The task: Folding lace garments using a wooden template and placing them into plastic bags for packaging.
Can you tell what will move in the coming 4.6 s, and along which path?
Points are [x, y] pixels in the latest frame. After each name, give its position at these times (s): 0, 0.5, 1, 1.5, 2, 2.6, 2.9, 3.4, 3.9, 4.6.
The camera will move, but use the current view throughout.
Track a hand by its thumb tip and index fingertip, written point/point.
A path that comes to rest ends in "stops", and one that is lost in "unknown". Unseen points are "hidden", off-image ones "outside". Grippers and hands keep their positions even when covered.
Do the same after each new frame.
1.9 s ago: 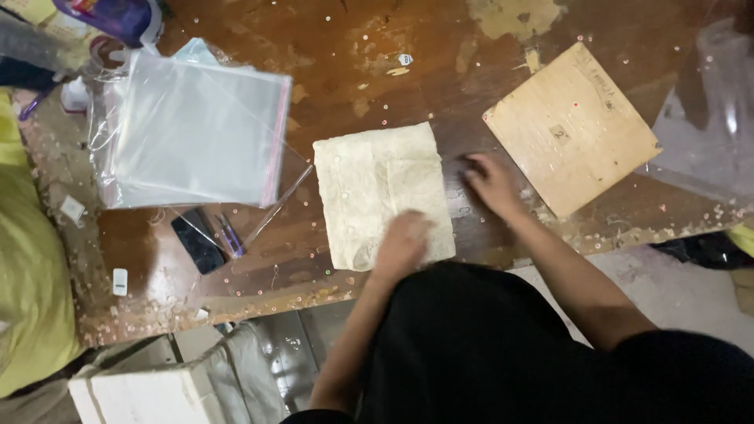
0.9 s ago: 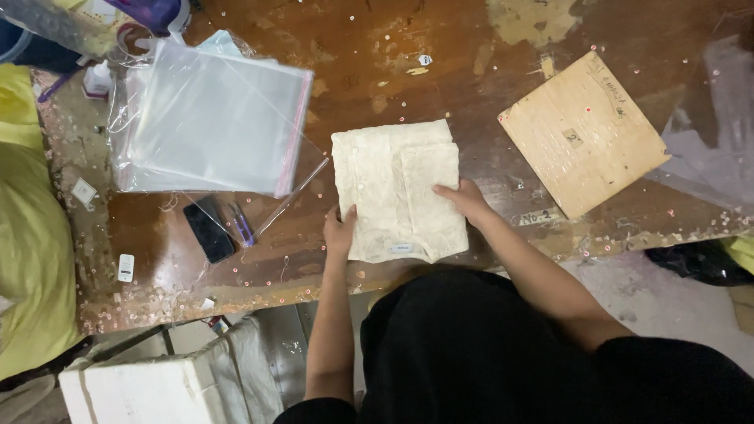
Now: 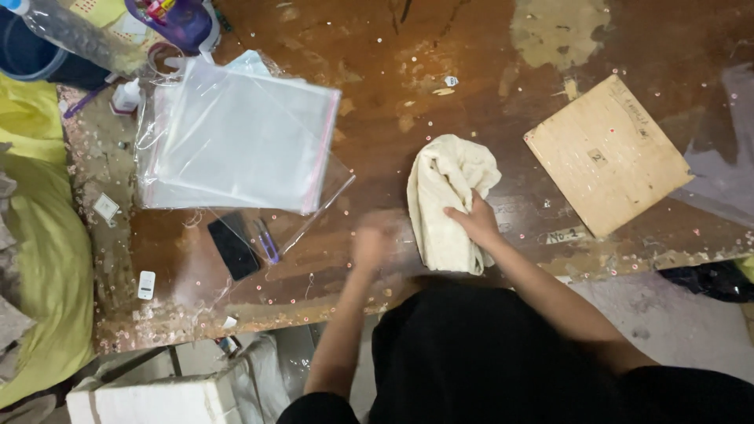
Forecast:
small folded cream lace garment: [452, 200] [459, 203] [578, 237] [494, 267] [492, 217] [470, 201] [470, 200] [480, 207] [477, 210] [476, 192]
clear plastic bag: [289, 198] [334, 189] [398, 189] [444, 163] [443, 166] [434, 160] [436, 159] [465, 179] [472, 205] [467, 185]
left hand: [396, 230]/[393, 222] [378, 207]/[378, 203] [471, 239]/[468, 212] [492, 204]/[510, 201] [506, 222]/[523, 209] [530, 255]/[535, 244] [505, 249]/[520, 237] [456, 231]/[462, 222] [426, 202]/[431, 199] [435, 175]/[403, 153]
right hand: [441, 206]/[465, 188] [453, 211]/[472, 195] [561, 244]/[581, 243] [513, 281]/[498, 256] [498, 241]/[503, 228] [479, 232]/[479, 214] [484, 237]/[480, 214] [477, 213]/[486, 195] [475, 231]/[477, 205] [476, 216]/[488, 176]

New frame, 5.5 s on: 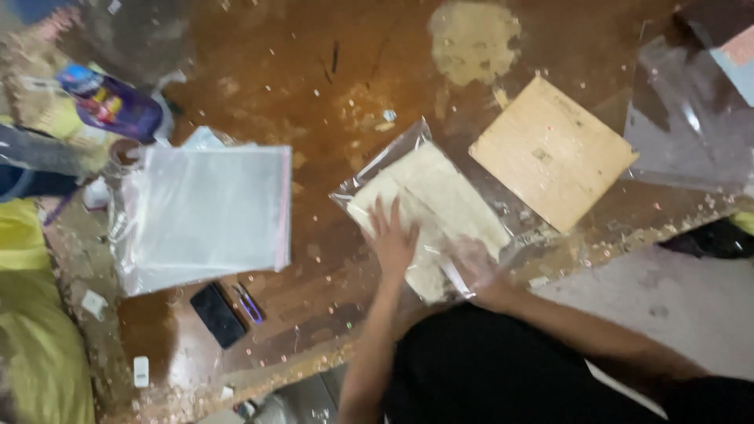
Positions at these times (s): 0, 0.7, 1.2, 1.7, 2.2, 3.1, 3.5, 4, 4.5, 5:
small folded cream lace garment: [429, 217] [416, 177] [416, 189] [396, 184] [391, 188] [394, 189] [396, 198] [395, 207] [373, 223] outside
clear plastic bag: [426, 212] [416, 172] [416, 186] [398, 188] [395, 195] [398, 198] [397, 201] [396, 209] [373, 223] outside
left hand: [415, 222]/[392, 198] [460, 230]/[446, 203] [402, 263]/[380, 236] [385, 268]/[379, 262] [384, 275]/[385, 267] [364, 287]/[365, 272] [368, 276]/[365, 271] [376, 262]/[371, 264] [450, 262]/[453, 255] [371, 260]/[376, 258]
right hand: [444, 288]/[442, 254] [449, 254]/[445, 252] [468, 242]/[472, 230] [446, 255]/[449, 239] [390, 292]/[391, 289] [519, 238]/[510, 227] [474, 229]/[479, 227] [442, 265]/[446, 236] [406, 313]/[397, 298] [356, 36]/[374, 19]

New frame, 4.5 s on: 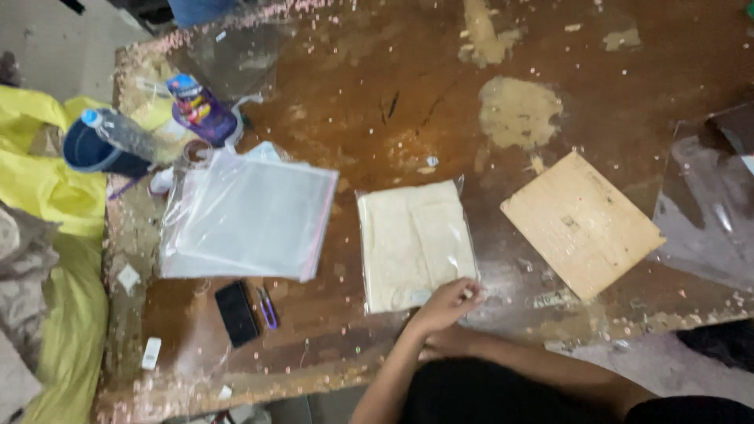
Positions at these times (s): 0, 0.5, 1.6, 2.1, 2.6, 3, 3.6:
small folded cream lace garment: [416, 245] [477, 30] hidden hidden hidden hidden hidden
clear plastic bag: [416, 245] [477, 32] hidden hidden hidden hidden hidden
left hand: [480, 295]/[482, 290] [401, 284]/[405, 284] [513, 415]/[511, 408] outside outside outside outside
right hand: [422, 345]/[415, 330] [429, 92]/[445, 82] outside outside outside outside outside

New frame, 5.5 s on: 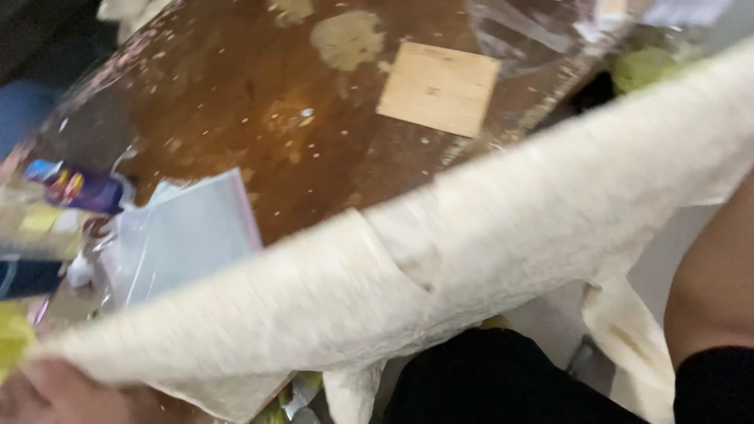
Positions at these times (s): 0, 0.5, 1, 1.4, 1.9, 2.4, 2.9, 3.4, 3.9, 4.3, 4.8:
cream lace V-neck blouse: hidden hidden [283, 63] [321, 153] [337, 171] [342, 159] [337, 158] [327, 155] [335, 160] stops
square wooden template board: [438, 90] [438, 90] [438, 90] [438, 90] [438, 90] [438, 90] [438, 90] [438, 90] [438, 90] [438, 90] [450, 73]

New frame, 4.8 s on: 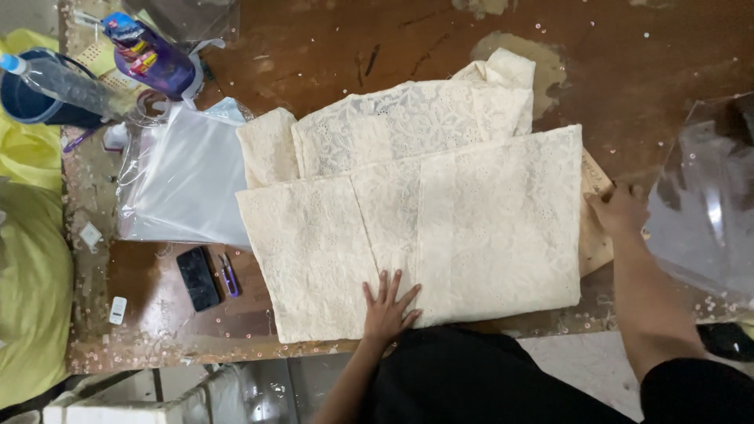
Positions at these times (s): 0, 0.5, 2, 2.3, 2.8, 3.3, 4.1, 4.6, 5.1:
cream lace V-neck blouse: [406, 206] [406, 206] [415, 216] [410, 215] [398, 221] [437, 207] [432, 204] [461, 205] [455, 207]
square wooden template board: [595, 212] hidden [385, 138] [383, 137] [395, 114] stops
left hand: [421, 312]/[420, 283] [418, 301]/[413, 275] [278, 322]/[266, 314] [279, 322]/[263, 313] [269, 316]/[258, 299] [394, 311]/[401, 282] [318, 299]/[302, 274] [408, 298]/[407, 274] [370, 334]/[373, 314]

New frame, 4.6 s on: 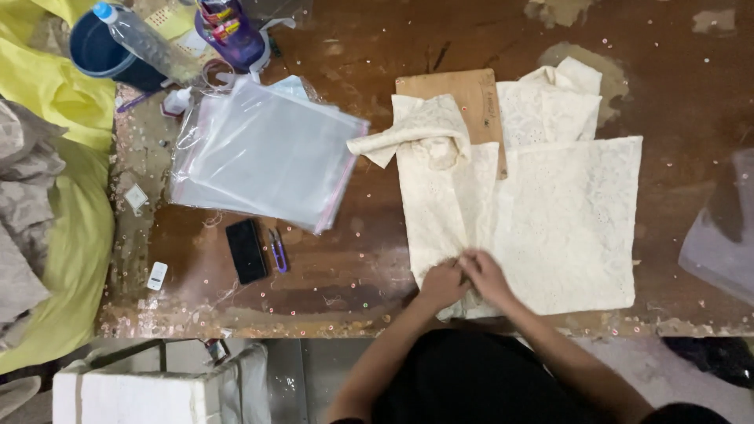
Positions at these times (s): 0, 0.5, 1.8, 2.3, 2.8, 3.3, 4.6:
cream lace V-neck blouse: [512, 200] [514, 200] [525, 201] [519, 200] [529, 206] [530, 216] [517, 190]
left hand: [469, 281]/[466, 258] [430, 313]/[436, 292] [487, 300]/[487, 275] [512, 314]/[507, 281] [510, 319]/[513, 287] [511, 333]/[498, 299] [620, 257]/[644, 251]
right hand: [462, 254]/[467, 249] [463, 289]/[466, 260] [654, 216]/[657, 212] [618, 188]/[633, 180] [664, 193]/[648, 198] [508, 292]/[496, 288] [637, 156]/[654, 156]

